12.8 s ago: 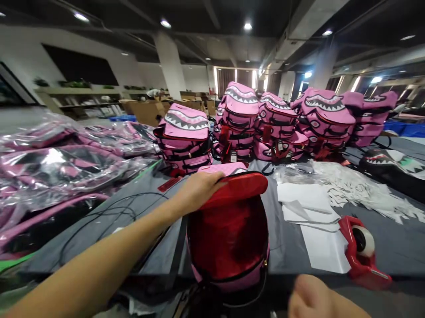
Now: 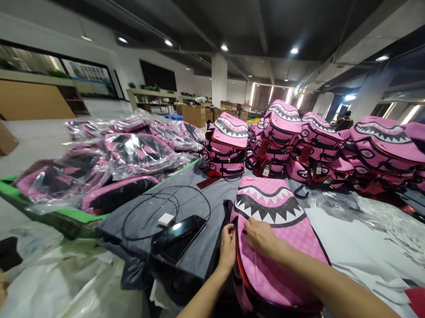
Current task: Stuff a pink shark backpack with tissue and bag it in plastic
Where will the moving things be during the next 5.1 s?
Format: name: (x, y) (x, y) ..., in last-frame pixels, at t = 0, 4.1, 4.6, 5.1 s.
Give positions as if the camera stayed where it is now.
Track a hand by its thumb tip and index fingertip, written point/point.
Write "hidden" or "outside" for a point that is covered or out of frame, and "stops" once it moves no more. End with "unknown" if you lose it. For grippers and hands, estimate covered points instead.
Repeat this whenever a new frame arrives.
pink shark backpack: (276, 238) (270, 220) (270, 224) (261, 220)
left hand: (237, 228)/(234, 226) (323, 276)/(318, 279) (290, 301)/(293, 298) (273, 311)/(274, 300)

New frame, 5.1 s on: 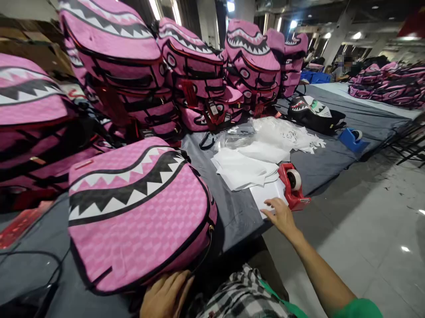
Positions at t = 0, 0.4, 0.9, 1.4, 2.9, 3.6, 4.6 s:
pink shark backpack: (141, 216) (146, 216) (146, 216) (146, 216) (134, 219) (143, 216) (119, 221)
white tissue sheet: (267, 197) (268, 194) (255, 215) (211, 281) (205, 258) (191, 272) (155, 292)
left hand: (188, 284)/(189, 272) (186, 291)/(187, 273) (248, 221)/(251, 216) (205, 303)/(210, 288) (184, 281)/(184, 278) (185, 284)/(186, 277) (127, 301)/(145, 286)
right hand: (260, 209)/(263, 206) (267, 202)/(268, 204) (253, 223)/(252, 225) (226, 258)/(227, 256) (221, 222)/(229, 220) (219, 243)/(208, 239) (197, 263)/(188, 245)

